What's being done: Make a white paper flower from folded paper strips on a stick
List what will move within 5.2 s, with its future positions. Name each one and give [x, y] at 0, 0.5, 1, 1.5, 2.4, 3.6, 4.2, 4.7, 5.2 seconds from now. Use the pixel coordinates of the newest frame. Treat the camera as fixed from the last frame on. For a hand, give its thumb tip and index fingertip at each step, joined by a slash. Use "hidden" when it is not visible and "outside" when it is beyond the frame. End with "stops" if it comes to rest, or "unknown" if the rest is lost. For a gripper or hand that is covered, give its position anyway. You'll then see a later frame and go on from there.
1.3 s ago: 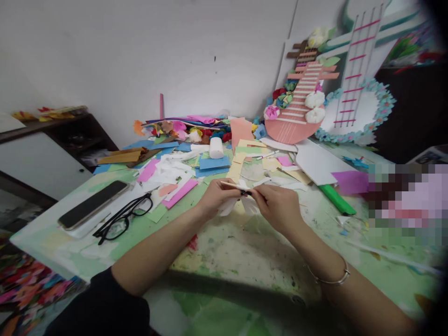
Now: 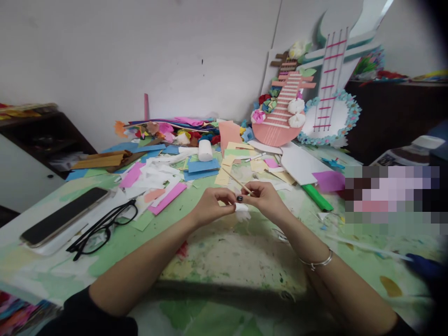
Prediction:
white paper flower: [241, 208] [237, 205] [236, 211] [237, 208] [237, 206] [235, 201] [234, 199] [236, 199] [231, 205]
thin wooden stick: [245, 187] [252, 181] [249, 186] [252, 183] [251, 183] [252, 184] [248, 194] [254, 189] [250, 195]
left hand: [236, 208]/[236, 208] [239, 207]/[237, 201] [241, 217]/[232, 204] [242, 212]/[242, 201] [241, 212]/[235, 197] [235, 191]/[234, 191] [237, 190]/[231, 193] [237, 194]/[230, 192] [231, 192]/[233, 188]
right hand: [238, 198]/[243, 199] [242, 191]/[249, 192] [241, 197]/[244, 192] [243, 194]/[248, 190] [242, 188]/[247, 191] [241, 192]/[244, 193] [246, 193]/[243, 194] [245, 193]/[241, 193] [242, 199]/[236, 197]

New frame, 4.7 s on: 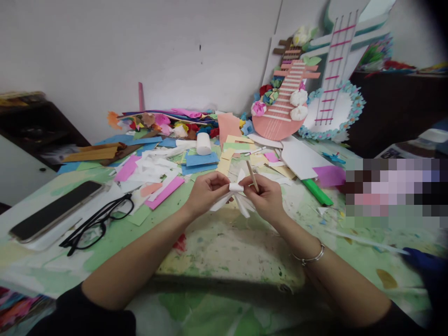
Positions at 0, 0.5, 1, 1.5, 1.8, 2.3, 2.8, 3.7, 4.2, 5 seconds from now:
white paper flower: [236, 193] [231, 199] [225, 198] [231, 201] [232, 202] [232, 203] [233, 203] [224, 206] [222, 207] [221, 208]
thin wooden stick: [255, 183] [250, 190] [243, 200] [264, 186] [256, 181] [256, 182] [251, 183] [240, 184] stops
left hand: [237, 188]/[230, 186] [231, 186]/[233, 182] [230, 183]/[227, 182] [232, 185]/[230, 185] [235, 189]/[230, 189] [236, 188]/[231, 189] [236, 190]/[232, 187] [232, 195]/[236, 187] [230, 195]/[234, 187] [227, 194]/[231, 184]
right hand: [245, 187]/[241, 188] [242, 194]/[236, 192] [242, 196]/[232, 201] [245, 185]/[241, 182] [235, 192]/[241, 192] [237, 189]/[245, 192] [236, 190]/[243, 192] [249, 187]/[232, 179] [247, 186]/[232, 179] [251, 188]/[231, 179]

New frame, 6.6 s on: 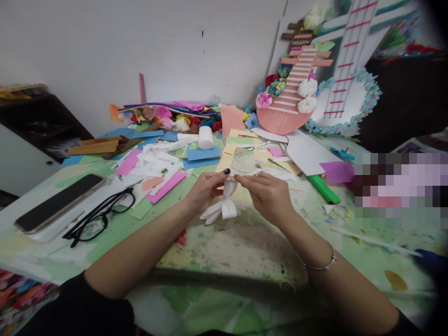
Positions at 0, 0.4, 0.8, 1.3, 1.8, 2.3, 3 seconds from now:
left hand: [230, 172]/[229, 182] [234, 179]/[232, 183] [231, 174]/[235, 179] [232, 178]/[232, 181] [233, 177]/[231, 182] [233, 180]/[233, 178] [233, 187]/[236, 185]
right hand: [252, 183]/[235, 178] [248, 183]/[239, 181] [249, 183]/[240, 181] [250, 183]/[241, 181] [251, 182]/[243, 182] [252, 181]/[244, 179] [243, 184]/[240, 182]

